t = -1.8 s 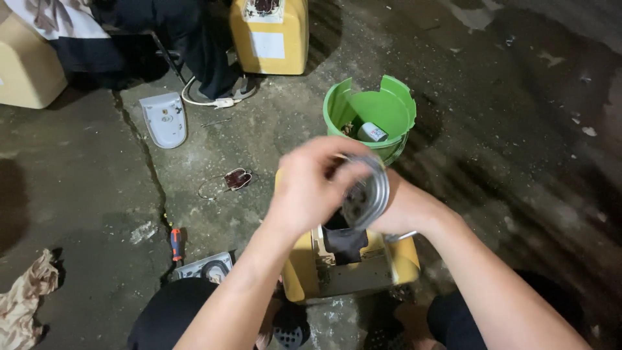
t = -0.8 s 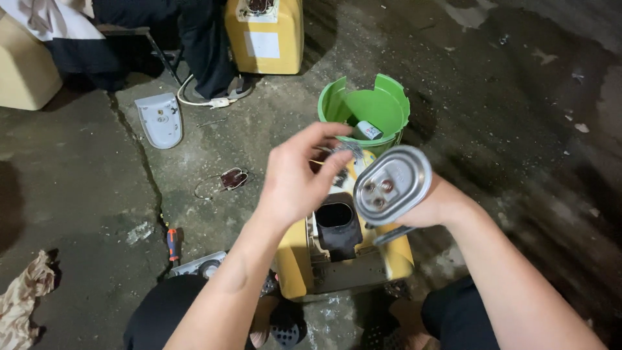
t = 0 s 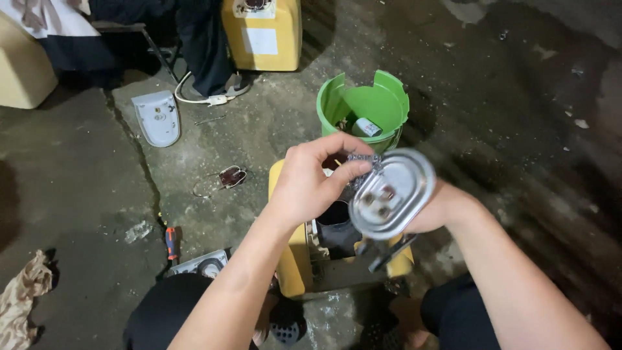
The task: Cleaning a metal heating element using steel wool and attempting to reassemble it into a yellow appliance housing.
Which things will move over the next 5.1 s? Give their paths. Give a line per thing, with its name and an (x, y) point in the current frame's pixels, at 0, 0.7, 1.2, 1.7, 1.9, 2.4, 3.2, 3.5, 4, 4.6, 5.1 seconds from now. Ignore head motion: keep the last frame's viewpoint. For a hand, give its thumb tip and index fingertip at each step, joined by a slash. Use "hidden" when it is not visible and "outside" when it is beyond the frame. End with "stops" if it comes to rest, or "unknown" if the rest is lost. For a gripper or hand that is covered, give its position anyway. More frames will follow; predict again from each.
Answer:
metal heating element with oval flange: (391, 197) (399, 160) (378, 178) (367, 167) (370, 159) (363, 169) (361, 169) (370, 154) (388, 172) (387, 161) (427, 147)
steel wool wad: (363, 165) (352, 166) (347, 163) (331, 166) (332, 177) (335, 177) (339, 191) (342, 193) (356, 152) (377, 167) (393, 204)
left hand: (367, 167)/(368, 154) (354, 160)/(349, 151) (338, 153)/(336, 149) (324, 153)/(327, 152) (330, 160)/(331, 159) (332, 166)/(334, 162) (334, 168)/(337, 164) (340, 174)/(342, 171) (345, 149)/(351, 137) (378, 180)/(364, 161) (389, 211)/(386, 198)
right hand: (383, 192)/(385, 177) (364, 173)/(372, 160) (376, 193)/(359, 173) (356, 188)/(362, 169) (360, 184)/(376, 167) (353, 193)/(375, 177) (363, 191)/(363, 175) (377, 170)/(387, 151) (392, 111)/(394, 132) (408, 106)/(392, 125) (494, 82)/(452, 104)

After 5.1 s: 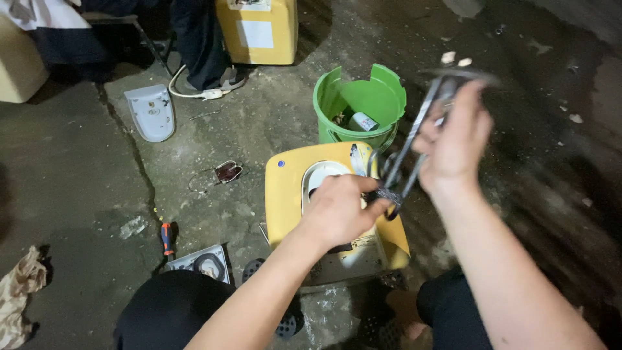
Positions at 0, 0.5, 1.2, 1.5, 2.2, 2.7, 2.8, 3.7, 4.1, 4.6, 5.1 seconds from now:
metal heating element with oval flange: (418, 141) (454, 134) (445, 141) (433, 142) (446, 132) (437, 135) (430, 138) (417, 145) (411, 147) (416, 153) (401, 168)
steel wool wad: (385, 198) (399, 201) (380, 175) (379, 184) (377, 199) (351, 164) (346, 165) hidden hidden hidden (340, 181)
left hand: (381, 205)/(378, 192) (390, 212)/(395, 188) (366, 186)/(380, 158) (361, 178)/(377, 161) (377, 203)/(370, 216) (352, 169)/(340, 191) (349, 168)/(338, 183) (387, 204)/(392, 191) (378, 202)/(388, 187) (347, 183)/(356, 161) (331, 193)/(335, 167)
right hand: (484, 75)/(443, 98) (560, 88)/(485, 82) (541, 80)/(453, 83) (514, 79)/(435, 86) (543, 104)/(457, 80) (532, 94)/(443, 77) (525, 89)/(435, 80) (479, 87)/(410, 95) (478, 89)/(414, 97) (478, 92)/(416, 102) (455, 121)/(409, 128)

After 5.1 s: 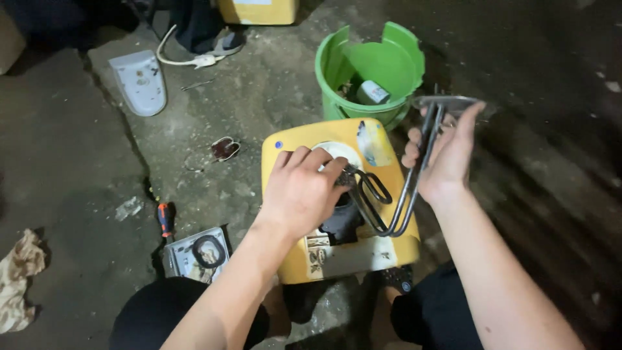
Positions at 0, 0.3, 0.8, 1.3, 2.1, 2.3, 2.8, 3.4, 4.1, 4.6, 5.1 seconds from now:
metal heating element with oval flange: (419, 160) (421, 151) (427, 157) (410, 160) (342, 131) (337, 141) (344, 147) (378, 121) (370, 154) (372, 154) (369, 150)
steel wool wad: (346, 177) (343, 173) (276, 128) (265, 118) (317, 114) (321, 117) (324, 136) (328, 158) (338, 134) (340, 144) (340, 147)
left hand: (336, 190)/(340, 161) (337, 191)/(336, 162) (288, 143)/(275, 128) (275, 124)/(259, 109) (320, 126)/(318, 106) (328, 129)/(327, 111) (329, 136)/(328, 129) (331, 158)/(332, 148) (331, 142)/(335, 123) (329, 156)/(332, 135) (331, 159)/(334, 147)
right hand: (493, 104)/(430, 111) (499, 103)/(435, 107) (505, 104)/(438, 104) (457, 88)/(404, 107) (335, 139)/(352, 138) (345, 160)/(351, 137) (370, 158)/(358, 136) (385, 144)/(385, 120) (386, 163)/(373, 139) (387, 165)/(380, 144) (383, 158)/(382, 144)

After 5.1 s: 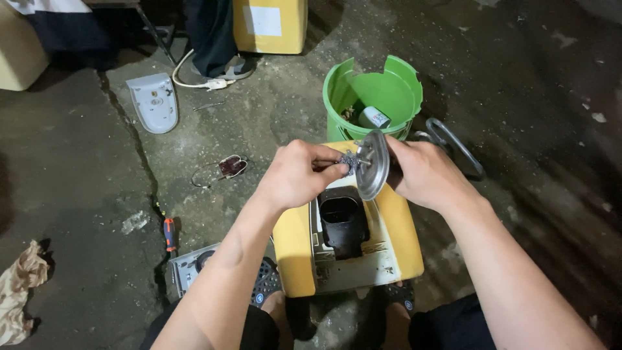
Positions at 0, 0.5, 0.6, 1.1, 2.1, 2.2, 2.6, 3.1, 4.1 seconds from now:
metal heating element with oval flange: (375, 165) (379, 157) (379, 157) (366, 168) (448, 149) (446, 153) (450, 157) (447, 148) (456, 153)
steel wool wad: (349, 161) (360, 174) (360, 172) (353, 157) (409, 181) (402, 183) (390, 192) (407, 174) (391, 187)
left hand: (340, 172)/(343, 161) (347, 183)/(350, 171) (348, 183)/(351, 171) (347, 168)/(348, 153) (405, 197)/(400, 180) (402, 201)/(398, 182) (382, 203)/(377, 184) (404, 190)/(398, 167) (385, 204)/(386, 174)
right hand: (388, 173)/(388, 161) (397, 170)/(390, 151) (399, 171)/(388, 149) (392, 179)/(377, 156) (459, 90)/(461, 113) (470, 89)/(472, 113) (507, 85)/(506, 111) (472, 87)/(471, 115) (498, 82)/(492, 114)

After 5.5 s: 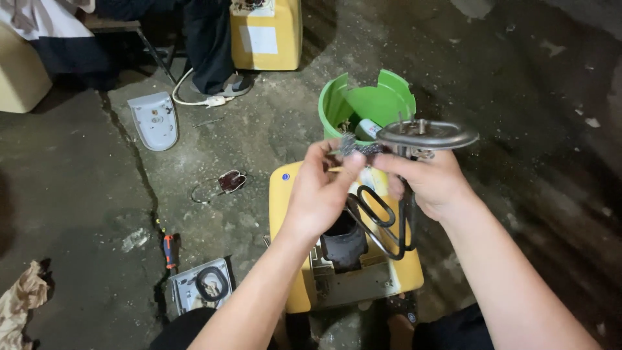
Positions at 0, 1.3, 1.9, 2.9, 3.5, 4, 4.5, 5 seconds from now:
metal heating element with oval flange: (408, 175) (411, 179) (408, 173) (411, 175) (401, 176) (404, 163) (404, 161) (411, 179)
steel wool wad: (356, 149) (369, 170) (370, 168) (373, 164) (364, 156) (357, 155) (360, 156) (353, 141)
left hand: (360, 160)/(345, 151) (358, 182)/(352, 182) (355, 179)/(352, 184) (358, 179)/(357, 180) (349, 173)/(352, 174) (360, 169)/(336, 162) (361, 175)/(345, 168) (351, 162)/(330, 146)
right hand: (372, 157)/(383, 154) (366, 167)/(383, 160) (378, 161)/(381, 147) (367, 163)/(391, 166) (365, 157)/(377, 153) (366, 160)/(378, 153) (373, 157)/(380, 165) (368, 157)/(381, 167)

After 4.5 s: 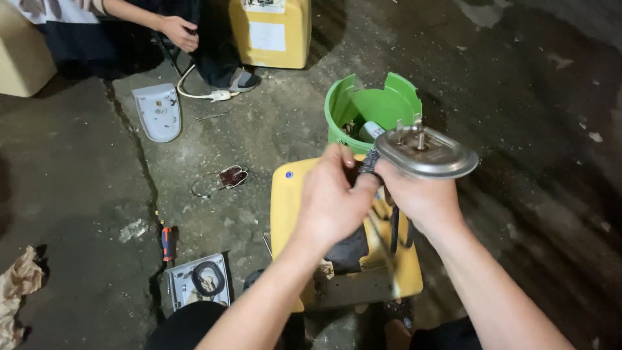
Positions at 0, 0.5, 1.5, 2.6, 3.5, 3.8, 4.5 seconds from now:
metal heating element with oval flange: (413, 170) (419, 188) (433, 174) (421, 180) (426, 181) (418, 191) (424, 184)
steel wool wad: (369, 163) (364, 148) (363, 155) (360, 160) (366, 171) (354, 161) (372, 169)
left hand: (370, 182)/(354, 174) (360, 169)/(339, 152) (357, 172)/(345, 148) (366, 176)/(347, 158) (372, 173)/(374, 152) (359, 162)/(356, 135) (361, 174)/(368, 153)
right hand: (382, 164)/(389, 173) (377, 165)/(390, 175) (406, 145)/(409, 141) (383, 157)/(393, 161) (388, 157)/(389, 155) (374, 173)/(382, 169) (379, 165)/(385, 152)

